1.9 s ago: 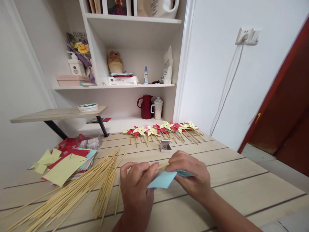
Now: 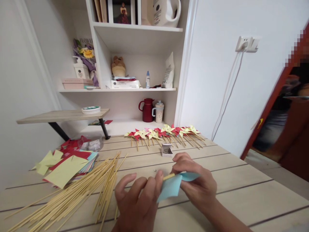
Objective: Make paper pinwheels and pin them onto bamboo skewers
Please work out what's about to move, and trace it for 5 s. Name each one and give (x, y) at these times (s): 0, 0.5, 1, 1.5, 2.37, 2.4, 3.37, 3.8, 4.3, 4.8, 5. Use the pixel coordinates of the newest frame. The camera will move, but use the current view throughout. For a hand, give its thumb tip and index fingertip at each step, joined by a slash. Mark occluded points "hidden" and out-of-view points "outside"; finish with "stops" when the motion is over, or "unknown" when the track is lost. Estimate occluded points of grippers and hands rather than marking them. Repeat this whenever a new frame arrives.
light blue paper pinwheel on a bamboo skewer: (176, 182) (175, 184) (170, 171) (164, 164) (140, 151) (140, 151) (139, 151) (141, 148) (179, 120) (184, 121) (183, 124)
left hand: (155, 182)/(163, 178) (155, 179)/(164, 177) (148, 167)/(155, 161) (154, 174)/(160, 183) (149, 165)/(150, 164) stops
right hand: (175, 179)/(175, 171) (176, 177)/(170, 177) (176, 167)/(171, 168) (168, 162)/(167, 159) (157, 165)/(160, 176) (155, 166)/(160, 178) (151, 177)/(157, 187) (155, 171)/(159, 180) (183, 139)/(182, 144) (191, 139)/(193, 137) (190, 140)/(192, 138)

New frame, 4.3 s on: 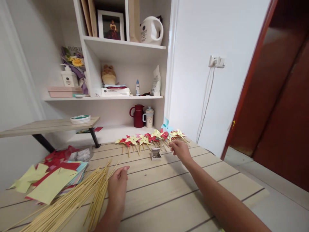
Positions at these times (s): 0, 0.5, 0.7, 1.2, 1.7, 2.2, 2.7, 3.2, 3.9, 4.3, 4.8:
light blue paper pinwheel on a bamboo skewer: (166, 126) (171, 126) (171, 130) (170, 132) (169, 134) stops
yellow paper square with diagonal cuts: (52, 184) (52, 184) (52, 184) (52, 184) (52, 184) (52, 184) (52, 184) (52, 184) (54, 180) stops
right hand: (170, 143)/(170, 149) (177, 143)/(179, 141) (177, 144)/(179, 142) unknown

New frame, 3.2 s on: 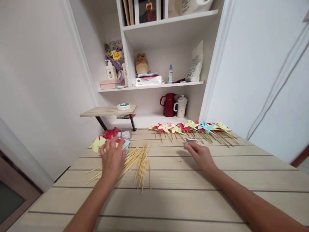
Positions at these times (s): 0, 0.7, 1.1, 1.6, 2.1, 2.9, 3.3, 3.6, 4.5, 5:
yellow paper square with diagonal cuts: (111, 148) (112, 147) (114, 148) (112, 148) (118, 135) (183, 148) (187, 145) (187, 145) (184, 151) (189, 144)
left hand: (124, 149)/(125, 140) (110, 153)/(112, 156) (108, 152)/(109, 155) (107, 153)/(109, 155) (112, 138)/(113, 138) (176, 147)/(176, 145) (166, 143)/(173, 147) (169, 145)/(177, 150) (176, 151)/(177, 151) (161, 142)/(176, 152)
right hand: (186, 146)/(186, 151) (185, 147)/(187, 154) (184, 147)/(186, 154) (184, 147)/(185, 154) (184, 147)/(182, 148) (188, 144)/(187, 143) (193, 141)/(193, 143) (192, 141)/(195, 145) (188, 147)/(188, 146) (198, 142)/(197, 140)

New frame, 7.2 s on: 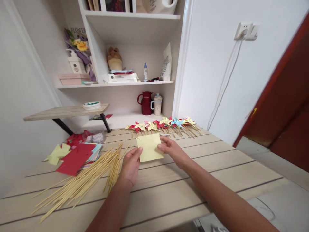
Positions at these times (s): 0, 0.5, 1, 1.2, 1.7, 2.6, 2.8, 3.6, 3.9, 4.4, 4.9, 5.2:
yellow paper square with diagonal cuts: (150, 147) (153, 144) (157, 146) (156, 151) (157, 157) (148, 148) (146, 149) (142, 143) (143, 143) (144, 142) (145, 145) (144, 146)
left hand: (145, 147)/(146, 145) (146, 149)/(148, 150) (136, 143)/(145, 148) (138, 143)/(151, 147) (153, 154)/(158, 155) (144, 146)/(149, 143) (145, 147)/(148, 143) (138, 143)/(144, 138) (142, 145)/(146, 139) (147, 148)/(147, 139) (150, 151)/(148, 141) (151, 151)/(147, 140)
right hand: (157, 146)/(155, 142) (160, 141)/(159, 136) (162, 140)/(160, 142) (160, 143)/(158, 144) (158, 149)/(156, 142) (157, 146)/(156, 137) (157, 146)/(155, 138) (152, 153)/(150, 154) (152, 150)/(152, 151) (153, 149)/(152, 151) (152, 150)/(153, 153) (152, 151)/(153, 155)

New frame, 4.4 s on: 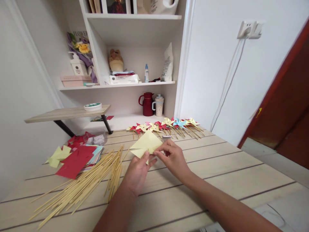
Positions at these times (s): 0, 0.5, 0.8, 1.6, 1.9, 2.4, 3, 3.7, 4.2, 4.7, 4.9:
yellow paper square with diagonal cuts: (146, 144) (147, 147) (146, 148) (153, 151) (152, 160) (163, 142) (158, 150) (154, 151) (154, 152) (146, 149) (138, 147)
left hand: (149, 150)/(149, 141) (153, 153)/(150, 143) (153, 153)/(149, 141) (152, 155)/(152, 152) (152, 163)/(156, 154) (150, 150)/(145, 142) (156, 156)/(157, 154) (152, 154)/(152, 154) (152, 154)/(152, 155) (144, 150)/(143, 150) (136, 149)/(136, 149)
right hand: (155, 151)/(155, 154) (154, 153)/(155, 156) (154, 153)/(155, 157) (158, 151)/(161, 134) (157, 155)/(152, 147) (162, 144)/(162, 142) (157, 153)/(155, 150) (158, 149)/(156, 152) (156, 153)/(155, 153) (159, 146)/(158, 143) (157, 154)/(154, 144)

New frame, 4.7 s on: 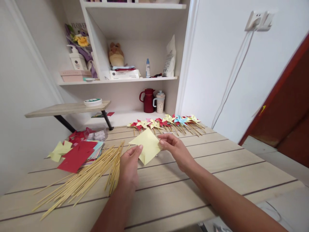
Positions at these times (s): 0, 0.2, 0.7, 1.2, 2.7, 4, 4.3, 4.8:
yellow paper square with diagonal cuts: (146, 145) (139, 143) (142, 145) (143, 143) (149, 142) (149, 141) (149, 141) (154, 150)
left hand: (144, 146)/(143, 146) (137, 145)/(136, 145) (139, 145)/(140, 144) (143, 146)/(143, 146) (150, 148)/(146, 148) (149, 147)/(145, 147) (150, 147)/(146, 148) (151, 150)/(151, 152)
right hand: (160, 142)/(159, 139) (157, 150)/(154, 140) (152, 156)/(146, 156) (152, 150)/(153, 152) (154, 149)/(156, 151) (154, 149)/(156, 153) (153, 149)/(156, 153) (156, 148)/(157, 133)

